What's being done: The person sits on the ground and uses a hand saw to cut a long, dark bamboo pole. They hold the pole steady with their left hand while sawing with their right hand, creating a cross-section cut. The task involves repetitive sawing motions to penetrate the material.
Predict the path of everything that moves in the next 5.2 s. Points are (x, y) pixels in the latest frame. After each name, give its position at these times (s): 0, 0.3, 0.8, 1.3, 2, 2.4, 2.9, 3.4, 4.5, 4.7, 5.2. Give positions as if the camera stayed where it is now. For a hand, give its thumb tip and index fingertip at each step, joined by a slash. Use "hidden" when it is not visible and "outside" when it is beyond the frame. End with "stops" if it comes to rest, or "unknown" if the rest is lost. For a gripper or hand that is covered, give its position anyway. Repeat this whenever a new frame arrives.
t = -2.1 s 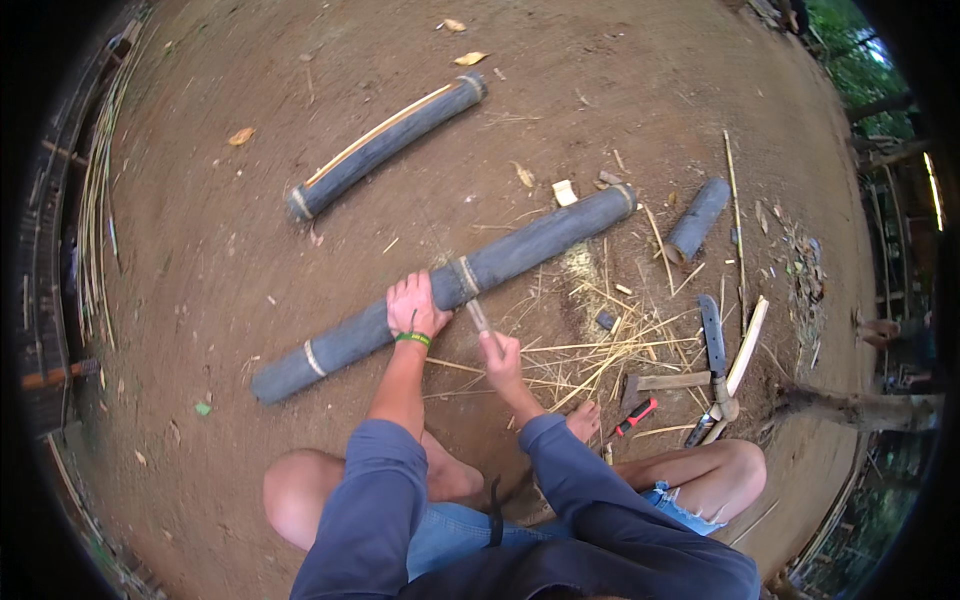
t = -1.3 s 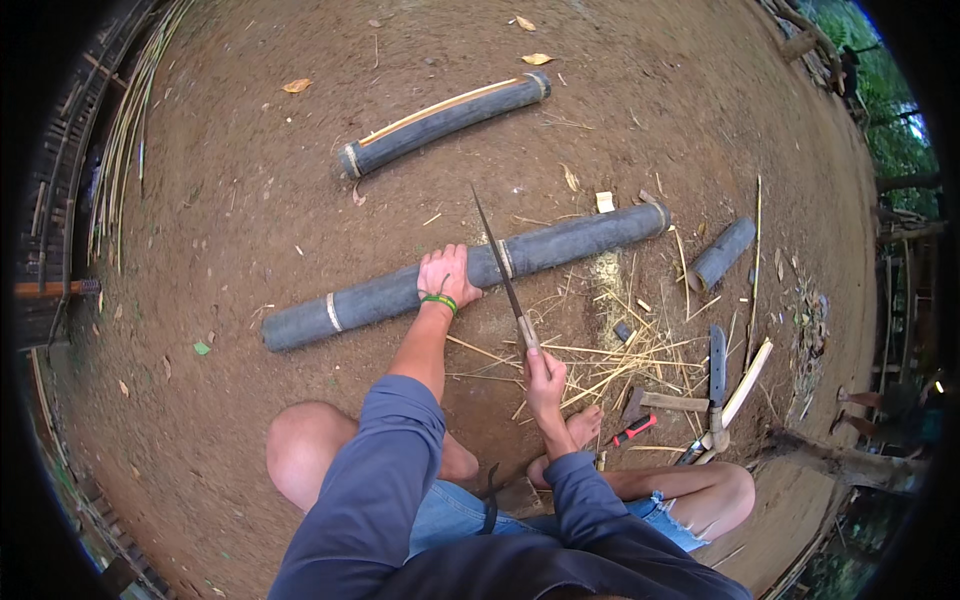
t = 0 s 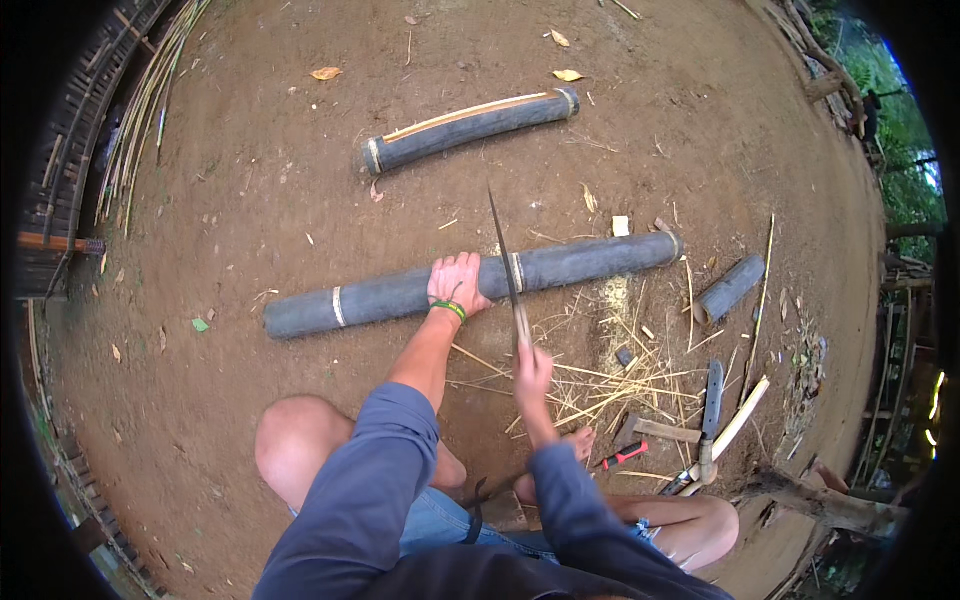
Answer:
hand saw with wooden handle: (511, 282) (513, 322) (510, 270) (501, 264) (506, 301) (510, 308) (517, 317) (513, 291) (515, 320) (512, 315) (504, 260)
right hand: (525, 352)/(521, 371) (528, 375)/(523, 396) (524, 339)/(520, 361) (519, 327)/(516, 351) (521, 351)/(518, 373) (522, 364)/(515, 380) (524, 383)/(521, 405) (530, 335)/(526, 360) (530, 379)/(524, 398) (531, 373)/(525, 394) (519, 328)/(516, 349)

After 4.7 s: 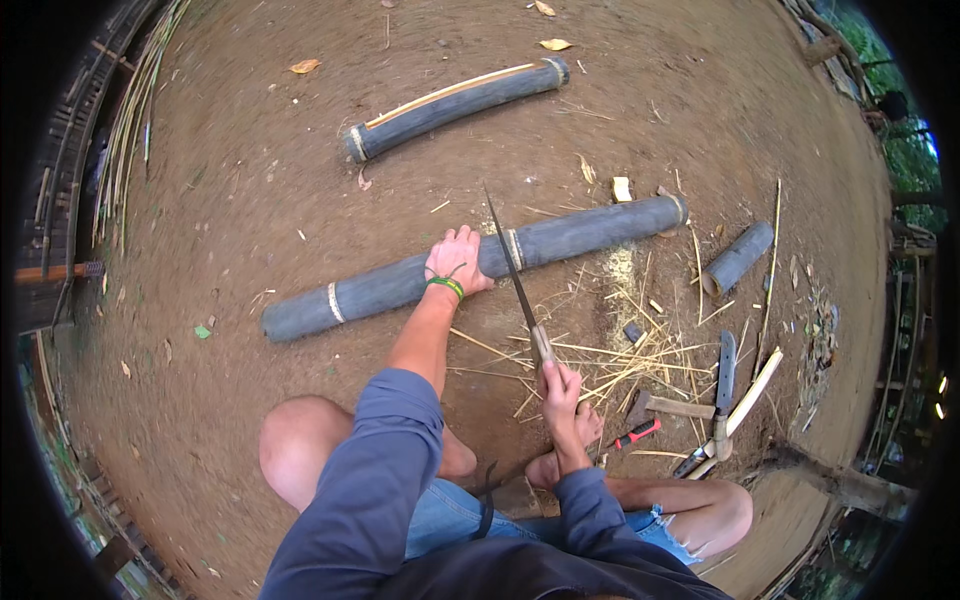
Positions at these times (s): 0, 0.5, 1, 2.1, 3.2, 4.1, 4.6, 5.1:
hand saw with wooden handle: (522, 295) (510, 238) (512, 258) (507, 224) (763, 304) (847, 342) (822, 340) (676, 315)
left hand: (490, 281)/(476, 242) (493, 281)/(481, 241) (492, 280)/(479, 241) (495, 273)/(483, 232) (499, 277)/(490, 227) (500, 278)/(485, 229) (502, 276)/(489, 232) (503, 258)/(497, 231)
right hand: (543, 356)/(537, 378) (530, 309)/(526, 331) (532, 332)/(530, 356) (523, 286)/(522, 307) (785, 438)/(762, 464) (825, 465)/(790, 481) (814, 462)/(779, 481) (702, 405)/(691, 423)

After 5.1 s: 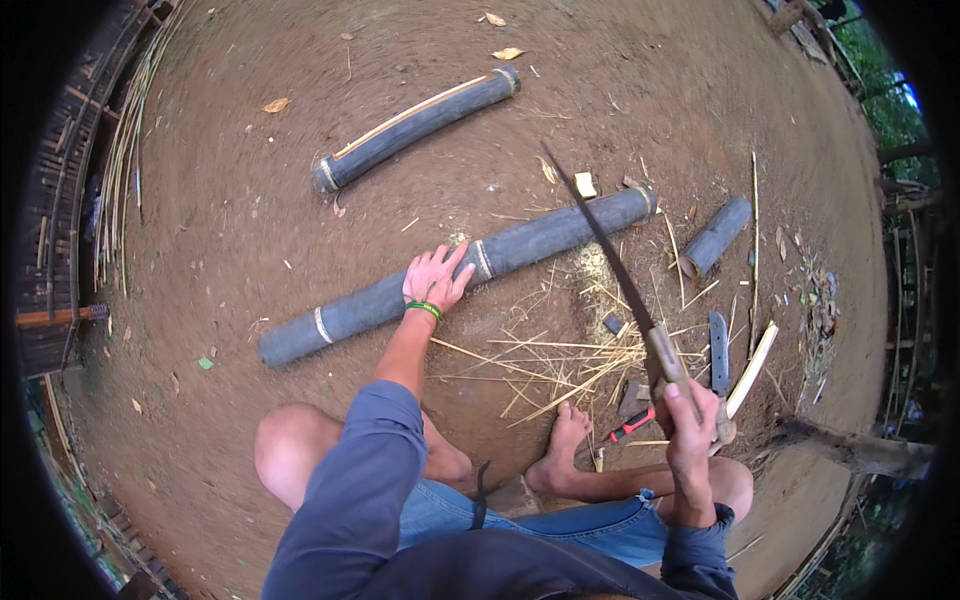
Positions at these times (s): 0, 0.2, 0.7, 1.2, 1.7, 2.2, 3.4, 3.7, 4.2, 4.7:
hand saw with wooden handle: (631, 297) (602, 300) (575, 307) (578, 313) (577, 313) (531, 312) (486, 289) (484, 290) (488, 300) (486, 289)
left hand: (470, 267)/(463, 243) (465, 258)/(460, 241) (473, 282)/(458, 237) (470, 270)/(454, 233) (472, 274)/(451, 240) (471, 288)/(451, 245) stops
right hand: (671, 383)/(664, 404) (642, 385)/(634, 394) (618, 393)/(614, 398) (617, 394)/(616, 404) (613, 394)/(613, 402) (560, 376)/(555, 389) (503, 335)/(506, 354) (500, 344)/(503, 363) (501, 354)/(503, 367) (508, 348)/(510, 365)

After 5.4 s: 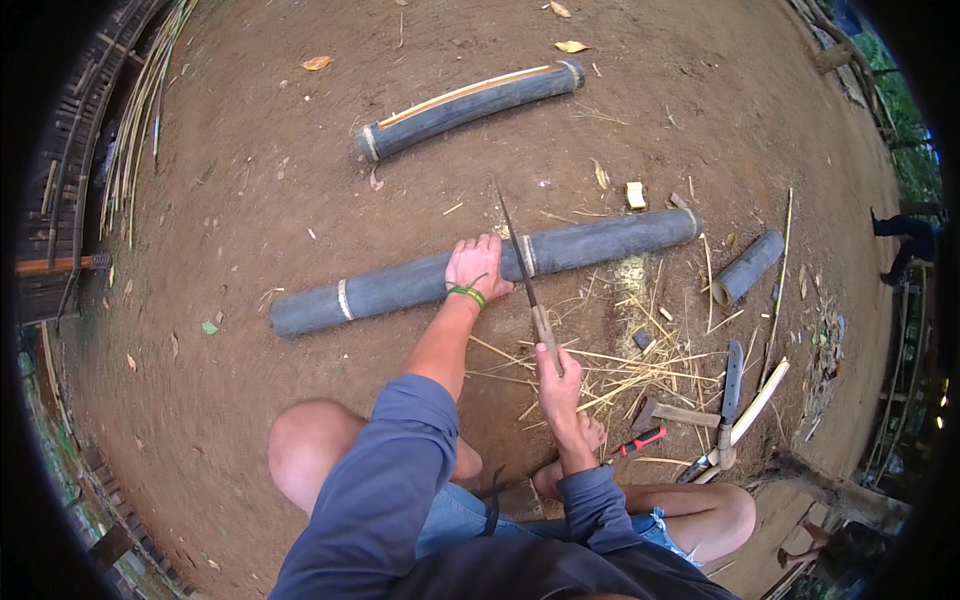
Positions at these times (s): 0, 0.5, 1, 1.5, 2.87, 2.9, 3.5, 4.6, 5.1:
hand saw with wooden handle: (526, 280) (548, 256) (545, 316) (533, 314) (528, 285) (531, 304) (526, 299) (525, 253) (831, 241)
left hand: (506, 284)/(495, 245) (508, 278)/(495, 240) (510, 278)/(494, 241) (508, 280)/(492, 240) (507, 288)/(497, 242) (505, 288)/(496, 242) (504, 285)/(495, 240) (511, 284)/(501, 246) (516, 281)/(509, 232)
right hand: (540, 344)/(537, 355) (567, 336)/(559, 368) (569, 379)/(564, 405) (552, 379)/(548, 397) (542, 355)/(540, 372) (541, 366)/(540, 383) (540, 359)/(535, 375) (534, 312)/(536, 326) (821, 357)/(791, 382)

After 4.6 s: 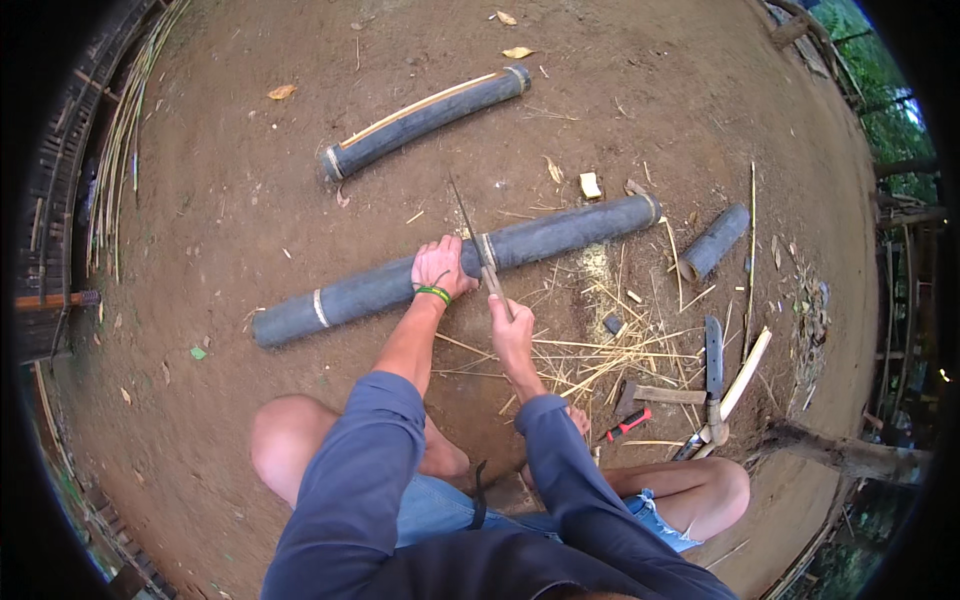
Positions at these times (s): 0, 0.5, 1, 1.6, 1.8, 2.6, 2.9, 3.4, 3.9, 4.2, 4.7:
hand saw with wooden handle: (478, 252) (758, 181) (821, 285) (824, 285) (830, 291) (715, 336) (635, 360) (608, 382) (576, 386) (583, 386) (583, 330)
long dark bamboo pole: (466, 259) (459, 263) (461, 258) (445, 260) (452, 266) (453, 286) (449, 290) (450, 290) (447, 290) (454, 283) (472, 267)
left hand: (471, 284)/(458, 250) (476, 281)/(463, 235) (489, 300)/(492, 252) (428, 291)/(420, 244) (426, 301)/(422, 253) (427, 329)/(411, 284) (426, 329)/(410, 286) (428, 329)/(413, 283) (429, 328)/(413, 282) (435, 320)/(422, 273) (457, 300)/(435, 253)
right hand: (494, 306)/(498, 320) (773, 295)/(747, 327) (827, 386)/(800, 415) (830, 391)/(802, 419) (827, 390)/(799, 419) (716, 399)/(712, 397) (650, 425)/(659, 422) (634, 435)/(646, 429) (605, 439)/(623, 432) (602, 437)/(622, 431) (602, 393)/(610, 392)

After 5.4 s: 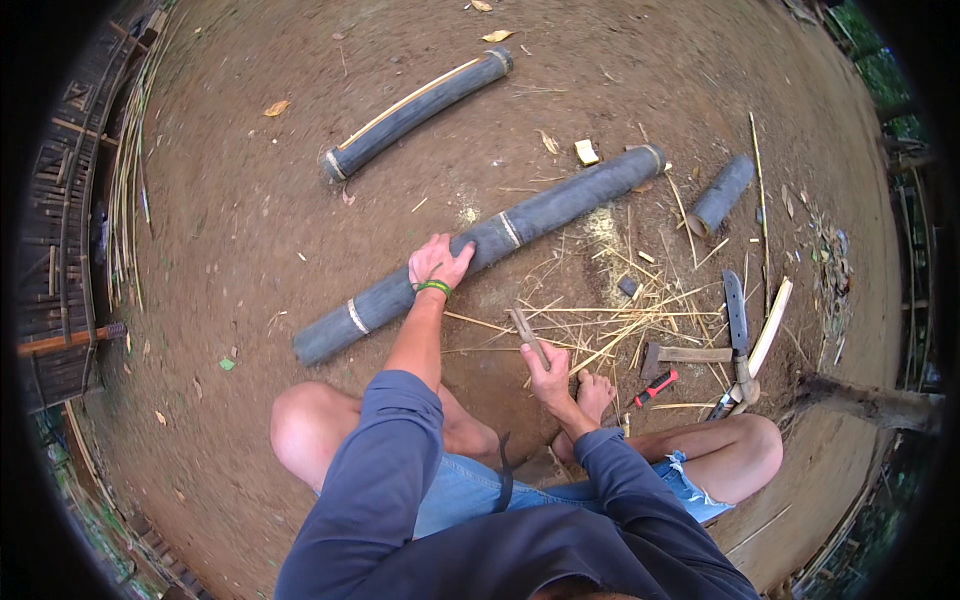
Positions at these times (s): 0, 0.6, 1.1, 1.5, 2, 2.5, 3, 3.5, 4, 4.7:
hand saw with wooden handle: (507, 297) (500, 292) (495, 284) (493, 284) (489, 279) (490, 286) (490, 284) (486, 270) stops
left hand: (472, 246)/(449, 238) (467, 244)/(443, 241) (466, 241)/(442, 241) (466, 242)/(439, 243) (462, 245)/(438, 246) (468, 261)/(439, 244) (468, 258)/(439, 245) (456, 234)/(435, 240) (465, 238)/(443, 244) (471, 243)/(449, 244)
right hand: (523, 345)/(531, 360) (517, 341)/(522, 353) (516, 338)/(522, 350) (514, 337)/(520, 352) (509, 339)/(518, 354) (511, 355)/(519, 362) (512, 348)/(522, 360) (503, 317)/(511, 333) (511, 319)/(520, 337) (511, 320)/(522, 340)

